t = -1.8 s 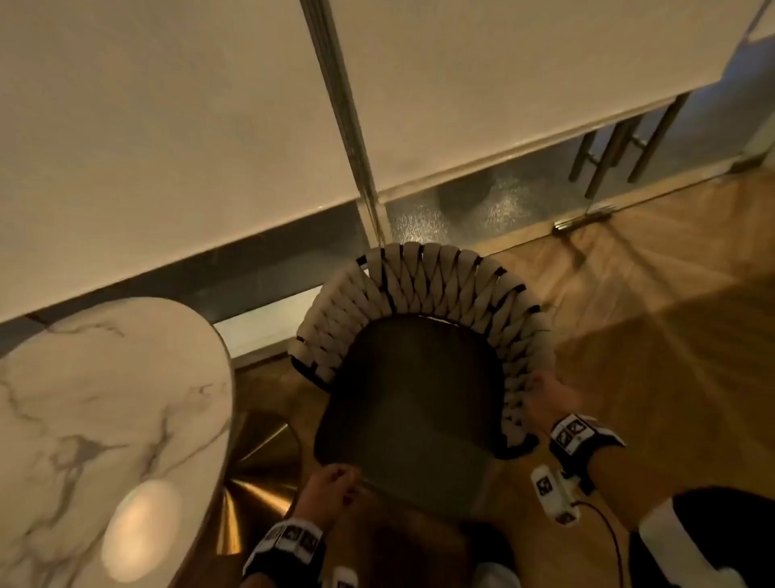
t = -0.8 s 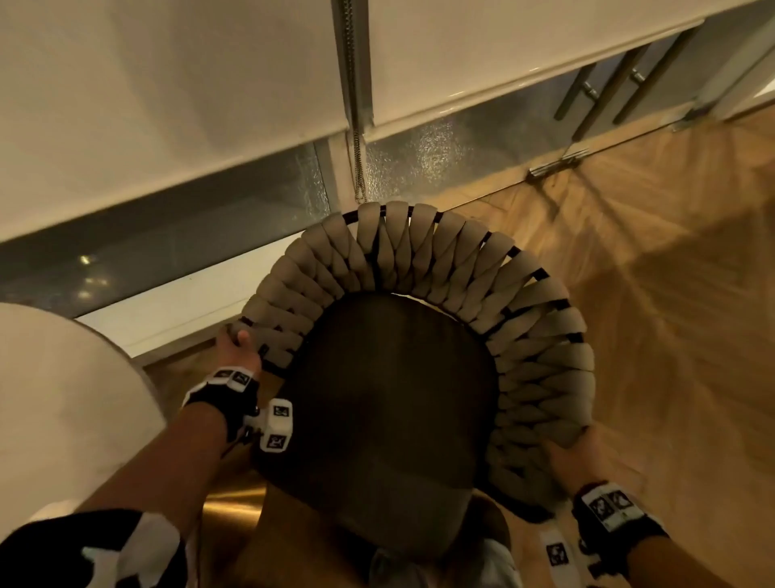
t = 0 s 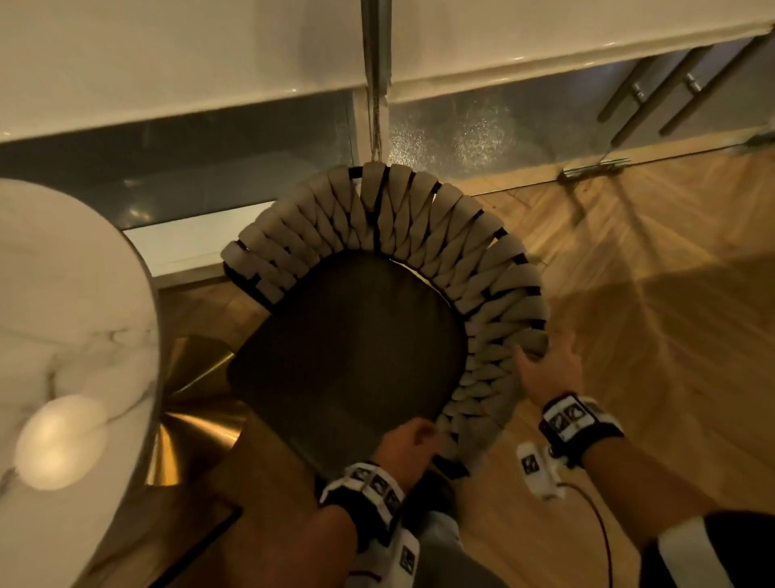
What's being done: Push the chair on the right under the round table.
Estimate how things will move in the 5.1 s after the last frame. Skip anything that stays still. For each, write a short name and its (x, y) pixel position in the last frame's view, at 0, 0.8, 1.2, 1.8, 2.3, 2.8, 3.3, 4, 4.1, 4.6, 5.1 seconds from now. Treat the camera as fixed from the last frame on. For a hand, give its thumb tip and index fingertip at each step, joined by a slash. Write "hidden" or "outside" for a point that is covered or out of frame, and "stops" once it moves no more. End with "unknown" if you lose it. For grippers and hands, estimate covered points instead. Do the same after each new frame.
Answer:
grey woven-back chair: (381, 321) (357, 334) (311, 320) (314, 321) (309, 335) (311, 333) (302, 321) (303, 333) (305, 333) (304, 335) (312, 340)
left hand: (443, 440)/(438, 429) (375, 487)/(382, 443) (245, 487)/(248, 462) (252, 465)/(242, 455) (246, 486)/(251, 488) (252, 477)/(242, 482) (248, 461)/(236, 470) (244, 479)/(242, 491) (244, 479)/(243, 483) (247, 481)/(245, 487) (258, 486)/(241, 488)
right hand: (514, 347)/(550, 333) (457, 443)/(456, 403) (353, 417)/(369, 397) (391, 402)/(416, 374) (396, 406)/(414, 381) (396, 321)/(440, 278) (398, 305)/(419, 259) (399, 327)/(424, 286) (401, 326)/(423, 291) (403, 322)/(424, 287) (423, 332)/(443, 308)

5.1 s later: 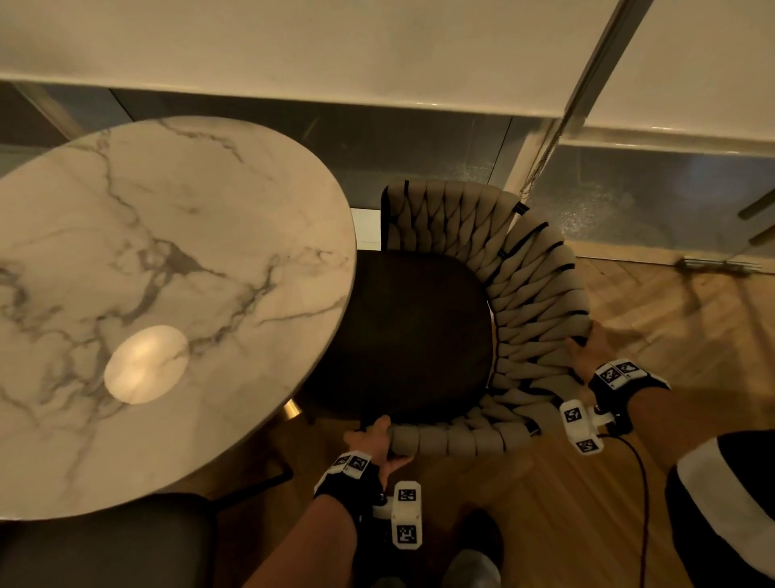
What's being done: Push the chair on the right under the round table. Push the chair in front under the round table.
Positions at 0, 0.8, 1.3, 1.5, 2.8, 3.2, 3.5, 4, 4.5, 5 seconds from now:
grey woven-back chair: (446, 321) (444, 337) stops
grey woven-back chair: (121, 546) (121, 546) (121, 546) (121, 546) hidden outside outside outside outside outside

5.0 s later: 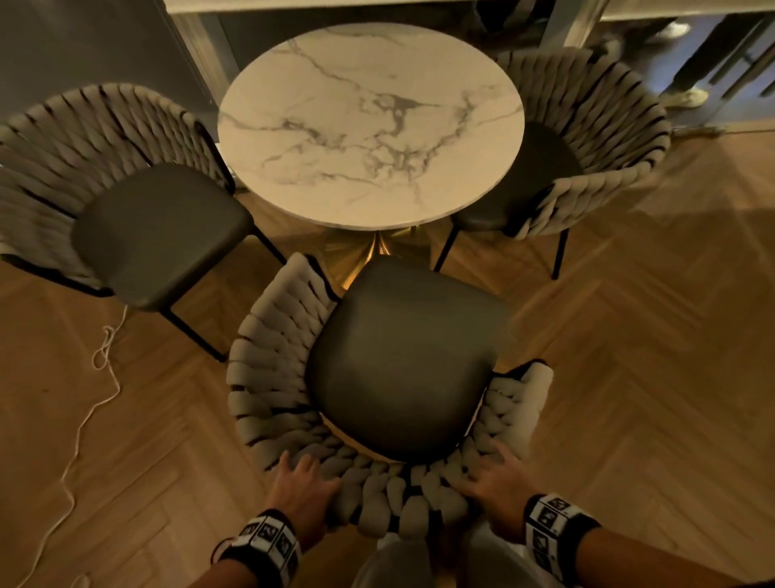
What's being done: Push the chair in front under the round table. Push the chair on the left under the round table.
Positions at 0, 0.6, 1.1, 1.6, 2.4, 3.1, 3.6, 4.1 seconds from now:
grey woven-back chair: (390, 388) (373, 361) (375, 364) (375, 357) (378, 353) (384, 346) (392, 329) (392, 329)
left hand: (340, 527)/(339, 489) (404, 483)/(387, 457) (362, 483)/(344, 447) (342, 460)/(326, 430) (284, 412)/(271, 403) (291, 401)/(273, 393) (251, 433)/(255, 435) unknown
right hand: (497, 520)/(476, 498) (496, 398)/(479, 395) (428, 485)/(431, 439) (440, 464)/(442, 440) (450, 452)/(452, 423) (455, 428)/(448, 405) (431, 403)/(429, 405) unknown

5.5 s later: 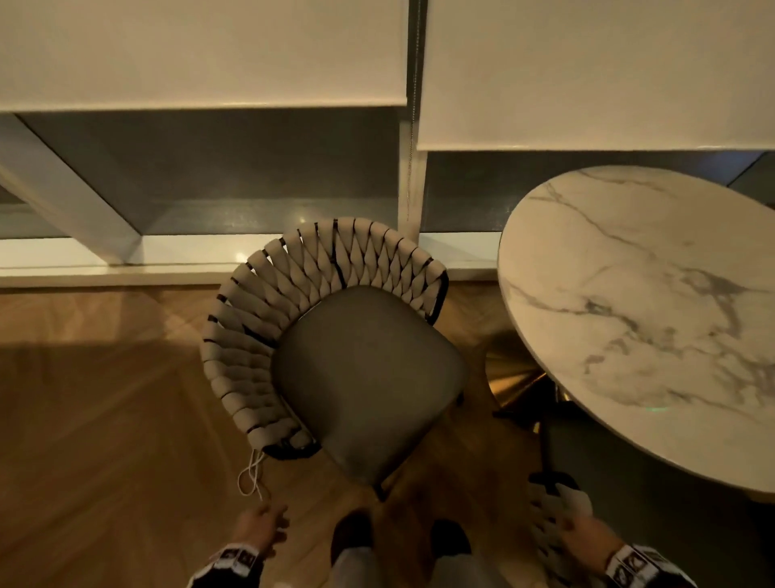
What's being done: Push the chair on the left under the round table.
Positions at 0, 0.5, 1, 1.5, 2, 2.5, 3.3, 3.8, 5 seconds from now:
grey woven-back chair: (333, 346) (333, 344) (355, 348) (367, 346) (364, 339) (377, 322) (404, 309) stops

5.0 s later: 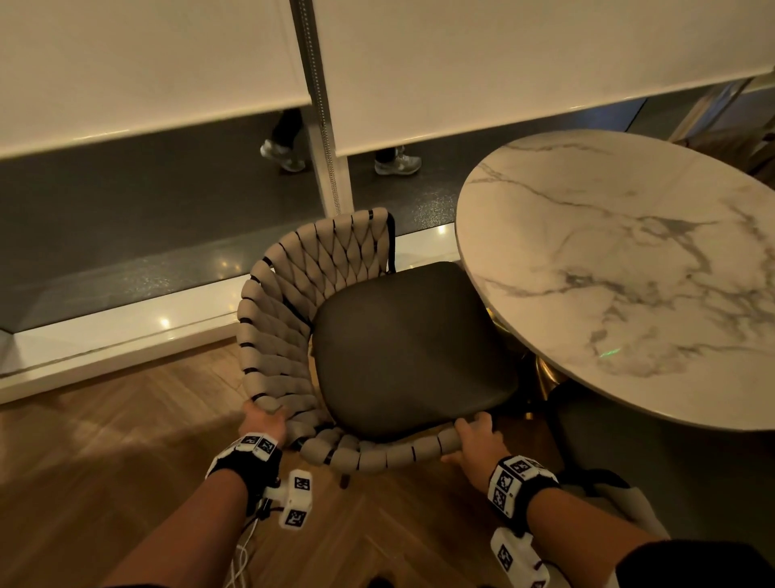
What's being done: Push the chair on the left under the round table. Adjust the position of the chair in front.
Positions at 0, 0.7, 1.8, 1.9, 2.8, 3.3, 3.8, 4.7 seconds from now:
grey woven-back chair: (672, 479) (672, 479) (672, 479) (672, 479) (620, 506) (625, 505) (612, 511) (631, 531)
grey woven-back chair: (373, 343) (373, 343) (391, 358) stops
left hand: (289, 408)/(263, 404) (285, 412)/(261, 413) outside outside outside outside outside outside
right hand: (443, 456)/(455, 431) (446, 459)/(459, 431) outside outside outside outside outside outside

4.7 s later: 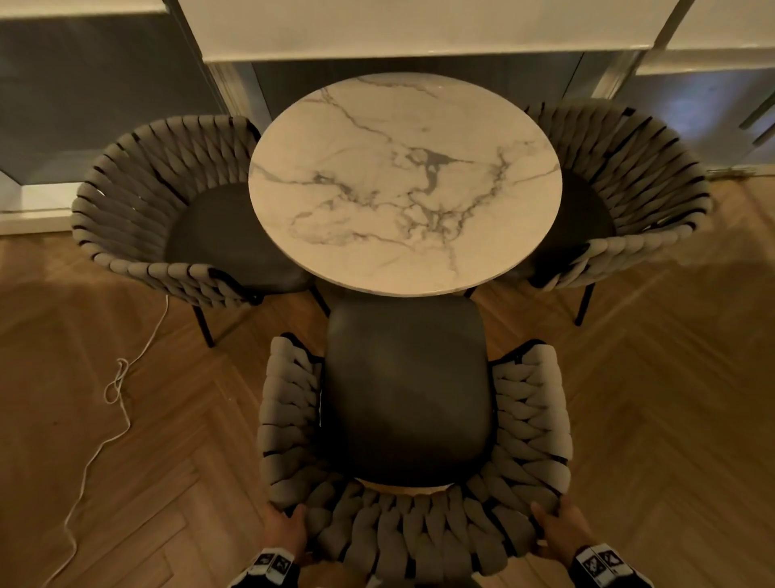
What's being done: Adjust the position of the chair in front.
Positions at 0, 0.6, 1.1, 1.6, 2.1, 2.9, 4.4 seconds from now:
grey woven-back chair: (412, 430) (410, 422) (409, 436) (405, 440) (399, 423) (411, 419) (405, 414)
left hand: (304, 509)/(289, 506) (306, 487)/(282, 477) (304, 527)/(272, 514) (283, 479)/(254, 479) (269, 459)/(249, 456) (285, 454)/(258, 449) (283, 454)/(276, 465)
right hand: (531, 507)/(538, 503) (515, 514)/(522, 506) (528, 526)/(533, 531) (540, 480)/(564, 478) (529, 454)/(550, 454) (543, 455)/(560, 462) (535, 450)/(554, 450)

